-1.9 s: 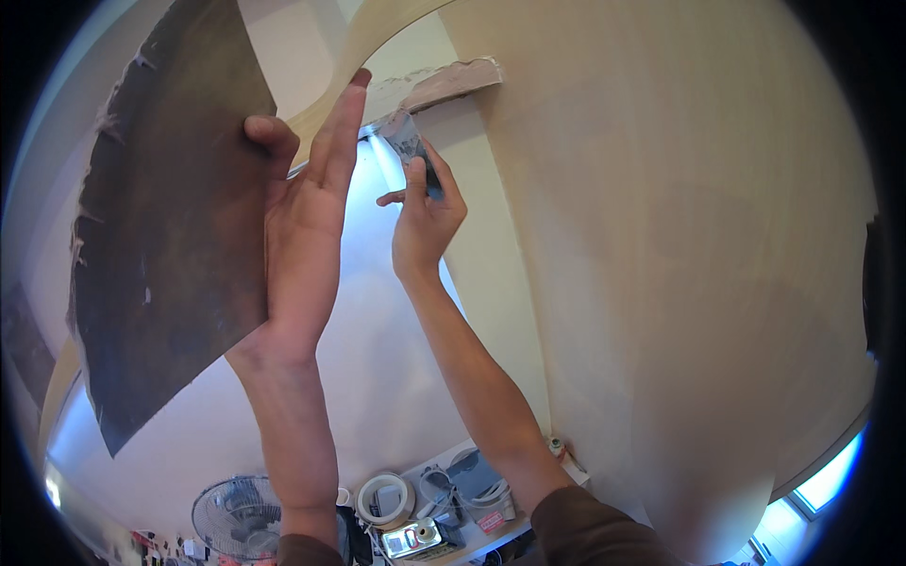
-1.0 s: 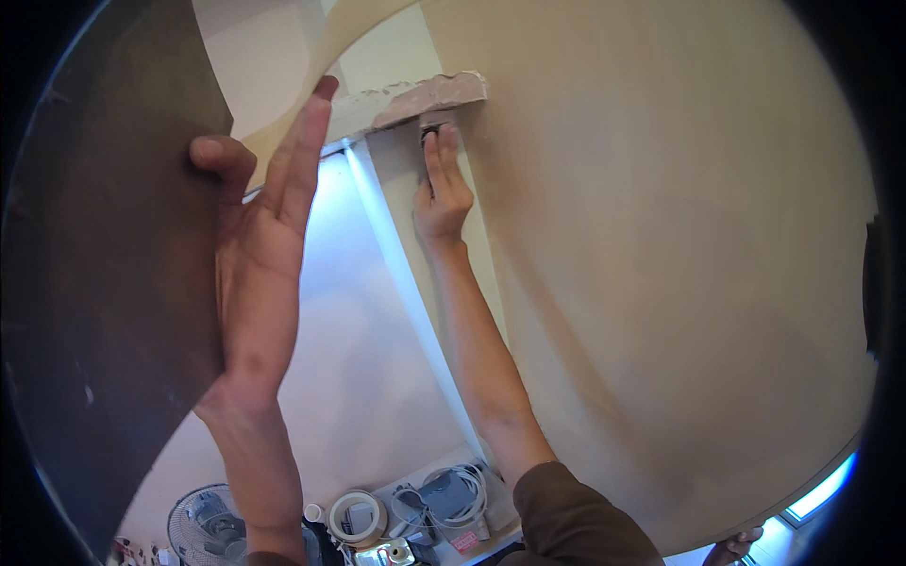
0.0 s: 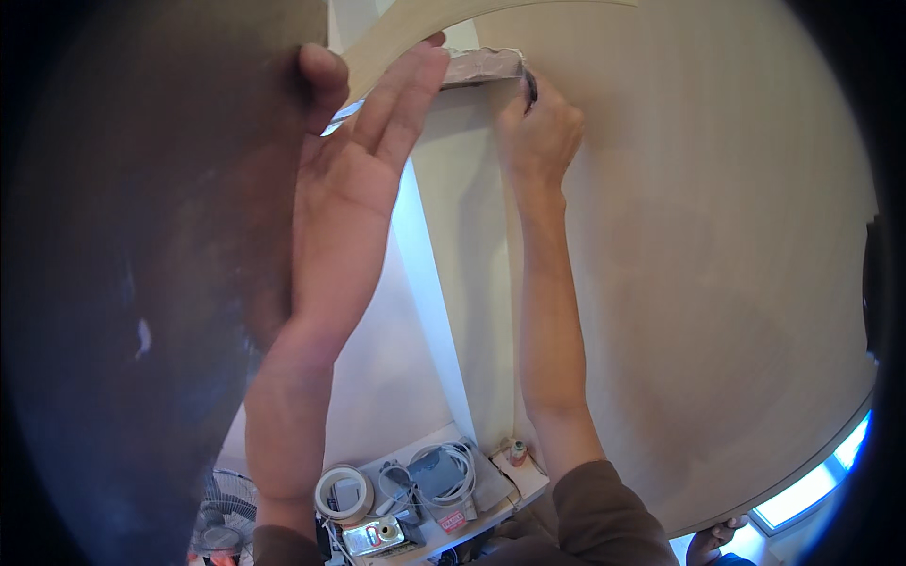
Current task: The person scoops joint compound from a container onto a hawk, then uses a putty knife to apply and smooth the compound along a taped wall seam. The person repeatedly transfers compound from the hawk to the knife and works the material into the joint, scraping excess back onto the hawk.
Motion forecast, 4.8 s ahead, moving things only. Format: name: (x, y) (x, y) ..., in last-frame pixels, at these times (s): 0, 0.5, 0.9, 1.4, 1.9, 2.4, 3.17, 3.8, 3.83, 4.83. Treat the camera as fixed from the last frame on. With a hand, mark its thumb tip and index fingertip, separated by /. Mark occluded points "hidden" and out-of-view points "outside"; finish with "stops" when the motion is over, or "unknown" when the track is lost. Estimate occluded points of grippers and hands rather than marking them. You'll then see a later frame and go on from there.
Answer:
wide metal putty plate (hawk): (149, 255) (140, 283) (120, 267) (133, 260) (141, 252) (139, 283) (118, 198) (130, 216) (128, 212) (137, 275)
small black-handled putty knife: (528, 86) (452, 103) (460, 115) (454, 128) (540, 128) (534, 88) (513, 85) (510, 75) (526, 60) (530, 43)
long light wood veneer strip: (403, 23) (395, 21) (383, 11) (401, 23) (420, 27) (379, 29) outside (387, 1) outside (357, 21)
left hand: (306, 78)/(362, 45) (234, 108)/(295, 31) (209, 94)/(264, 34) (218, 98)/(273, 45) (217, 86)/(270, 79) (209, 107)/(256, 72) (187, 58)/(256, 48) (196, 76)/(254, 65) (199, 77)/(254, 62) (210, 109)/(244, 49)
right hand: (526, 85)/(525, 76) (454, 111)/(465, 84) (452, 109)/(459, 84) (457, 133)/(458, 121) (534, 127)/(541, 116) (535, 88)/(543, 77) (506, 86)/(520, 67) (483, 81)/(493, 61) (510, 65)/(514, 54) (536, 42)/(531, 42)

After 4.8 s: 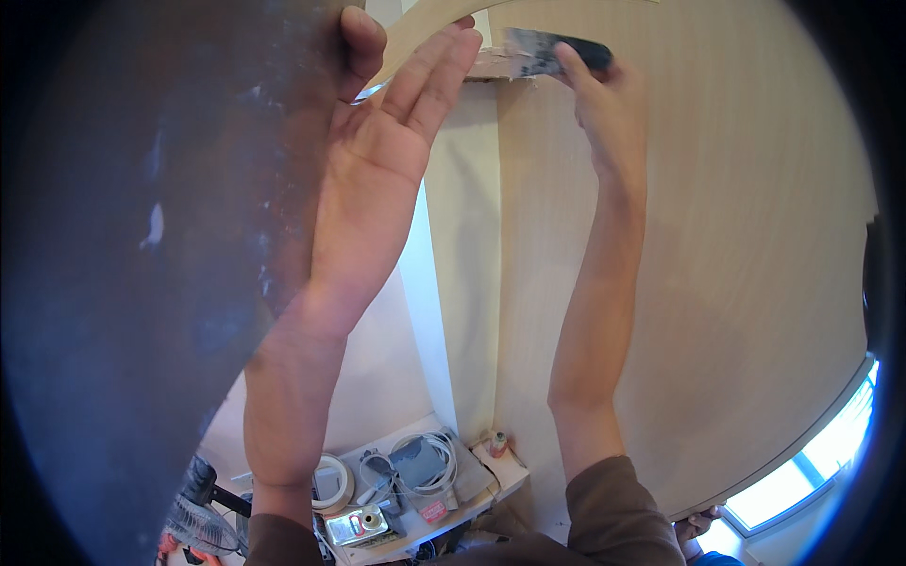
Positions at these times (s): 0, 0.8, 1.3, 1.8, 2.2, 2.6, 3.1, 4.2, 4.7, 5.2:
wide metal putty plate (hawk): (163, 233) (161, 245) (159, 269) (234, 124) (197, 161) (204, 133) (225, 111) (239, 107) (226, 127) (198, 132)
small black-handled putty knife: (555, 54) (553, 86) (520, 80) (475, 89) (476, 82) (498, 111) (521, 109) (473, 124) (473, 74) (474, 110)
long light wood veneer strip: (432, 14) (449, 15) (494, 7) (505, 7) (535, 9) (513, 4) (530, 7) (527, 9) (497, 4) (510, 9)
left hand: (265, 71)/(317, 16) (296, 62)/(365, 8) (298, 53)/outside (314, 20)/outside (307, 22)/outside (307, 14)/(363, 6) (342, 4)/(384, 29) (341, 1)/(402, 27) (316, 13)/(373, 34) (322, 6)/(366, 25)
right hand: (562, 53)/(556, 52) (555, 86)/(555, 77) (513, 96)/(534, 70) (476, 105)/(499, 73) (472, 101)/(492, 70) (487, 112)/(511, 86) (514, 104)/(523, 92) (479, 130)/(494, 115) (469, 111)/(475, 74) (471, 142)/(481, 111)

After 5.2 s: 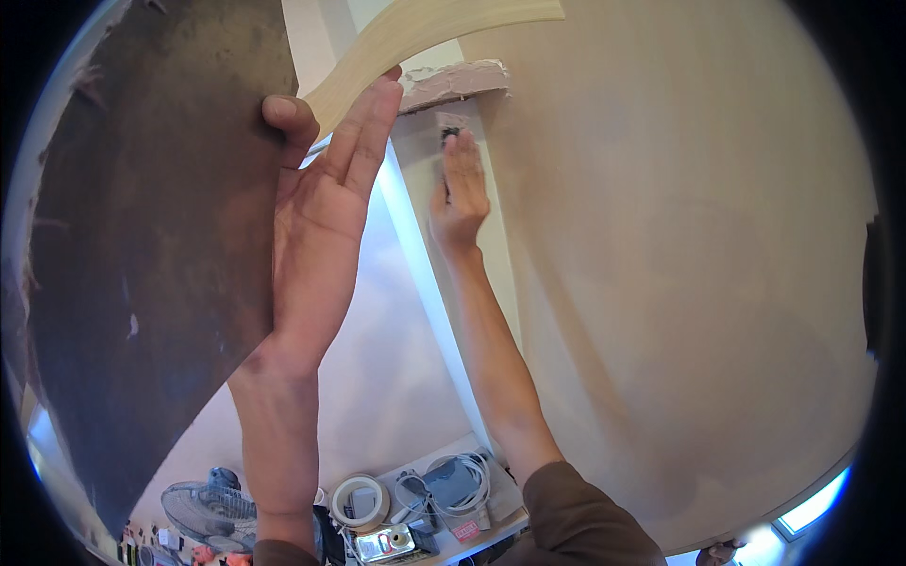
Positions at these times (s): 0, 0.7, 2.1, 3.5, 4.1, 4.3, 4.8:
wide metal putty plate (hawk): (153, 233) (159, 254) (156, 211) (170, 267) (140, 268) (150, 251) (160, 245)
small black-handled putty knife: (452, 133) (437, 109) (412, 156) (512, 65) (412, 145) (511, 111) (474, 101)
long light wood veneer strip: (377, 47) (354, 61) (369, 46) (369, 55) (350, 58) (370, 53) (393, 41)
left hand: (215, 113)/(249, 117) (213, 147)/(260, 94) (189, 131)/(231, 115) (237, 128)/(285, 79) (209, 119)/(267, 90) (211, 118)/(275, 105) (233, 108)/(278, 113)
right hand: (456, 165)/(456, 134) (439, 125)/(448, 97) (406, 175)/(425, 132) (511, 69)/(513, 69) (417, 125)/(412, 103) (495, 119)/(500, 95) (473, 139)/(481, 94)

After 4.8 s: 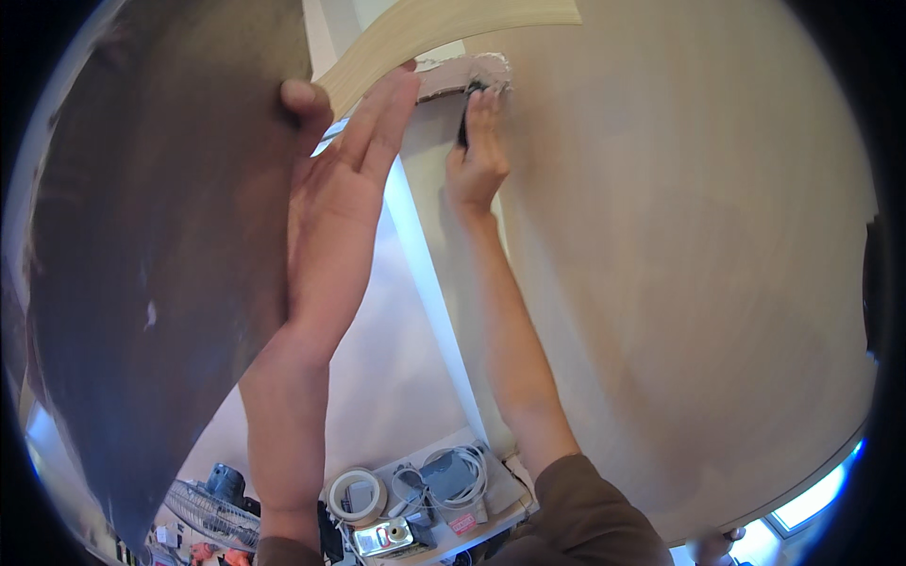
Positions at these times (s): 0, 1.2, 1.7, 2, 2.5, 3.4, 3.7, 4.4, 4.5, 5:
wide metal putty plate (hawk): (163, 233) (185, 208) (187, 204) (178, 228) (168, 220) (190, 212) (216, 189) (501, 175) (508, 178) (515, 177)
small black-handled putty knife: (473, 96) (436, 90) (505, 99) (488, 85) (476, 113) hidden hidden (808, 205) (719, 129) (626, 223)
long light wood veneer strip: (391, 38) (393, 36) (391, 35) (385, 36) (378, 40) (375, 34) (405, 35) (378, 64) stops
left hand: (235, 102)/(279, 107) (243, 95)/(305, 65) (231, 99)/(295, 75) (245, 114)/(295, 57) (215, 104)/(269, 70) (222, 102)/(284, 73) (238, 99)/(292, 83) (428, 97)/(472, 118) (428, 98)/(473, 120) (430, 99)/(470, 134)
right hand: (471, 134)/(480, 90) (419, 135)/(437, 97) (496, 116)/(514, 86) (482, 102)/(502, 74) (466, 118)/(489, 91) (389, 141)/(411, 103) (386, 178)/(407, 135) (832, 250)/(856, 202) (766, 161)/(761, 114) (671, 223)/(644, 209)

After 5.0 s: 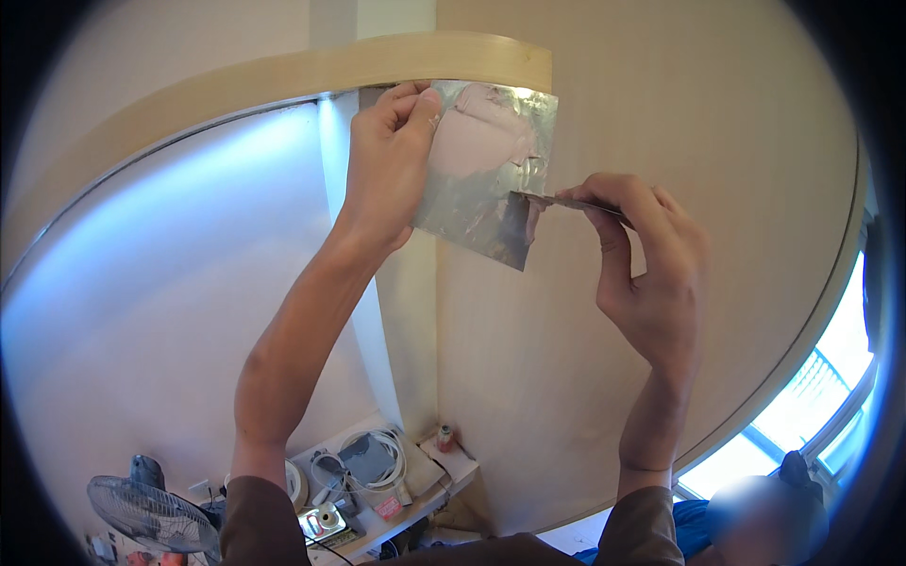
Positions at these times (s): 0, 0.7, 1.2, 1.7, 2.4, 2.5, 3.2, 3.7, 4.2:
wide metal putty plate (hawk): (484, 167) (375, 98) (324, 124) (365, 148) (382, 143) (387, 135) (289, 139) (326, 124) (382, 126)
small black-handled putty knife: (573, 204) (559, 157) (497, 86) (483, 93) (431, 87) (422, 85) (466, 116) (454, 117) (446, 115)
long light wood veneer strip: (396, 58) (442, 28) (425, 21) (477, 24) (473, 34) (476, 32) (426, 19) (464, 37) (502, 38)
left hand: (433, 95)/(455, 128) (353, 62)/(388, 63) (329, 70)/(378, 49) (355, 62)/(391, 49) (386, 37)/(424, 53) (385, 34)/(429, 46) (300, 38)/(347, 49) (364, 33)/(376, 57) (411, 24)/(451, 31)
right hand: (601, 208)/(588, 195) (568, 163)/(572, 151) (498, 89)/(500, 81) (481, 95)/(485, 81) (429, 106)/(444, 79) (419, 104)/(435, 77) (463, 124)/(471, 114) (448, 122)/(457, 122) (438, 122)/(447, 120)

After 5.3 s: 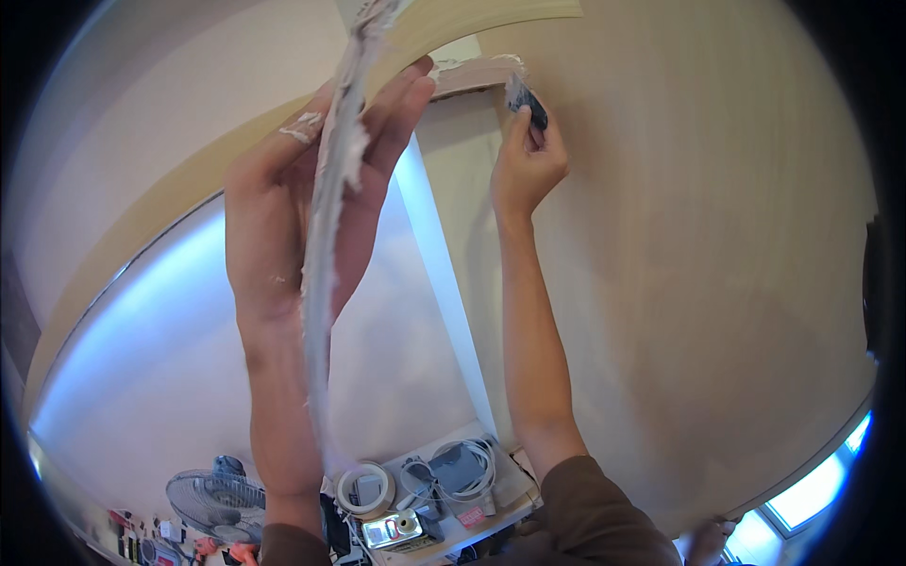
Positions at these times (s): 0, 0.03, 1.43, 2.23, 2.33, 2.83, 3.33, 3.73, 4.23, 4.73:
wide metal putty plate (hawk): (328, 205) (337, 204) (280, 230) (330, 249) (342, 228) (370, 181) (379, 100) (327, 144) (374, 161) (347, 170)
small black-handled putty knife: (525, 102) (522, 100) (482, 117) (473, 131) (462, 136) (438, 152) (487, 106) (529, 92) (520, 68) hidden
long light wood veneer strip: (413, 33) (417, 31) (335, 49) (416, 50) (418, 59) (452, 41) outside (405, 5) (291, 85) (262, 82)
left hand: (289, 97)/(347, 67) (304, 94)/(360, 65) (248, 137)/(312, 94) (270, 117)/(330, 96) (321, 106)/(374, 84) (357, 101)/(413, 78) (368, 60)/(409, 47) (291, 92)/(360, 54) (300, 103)/(327, 82) (273, 94)/(300, 83)
right hand: (526, 115)/(529, 97) (524, 112)/(527, 94) (473, 122)/(487, 95) (465, 137)/(478, 131) (456, 143)/(468, 136) (433, 149)/(443, 142) (479, 117)/(488, 114) (533, 99)/(534, 92) (518, 68)/(519, 65) (472, 82)/(479, 60)

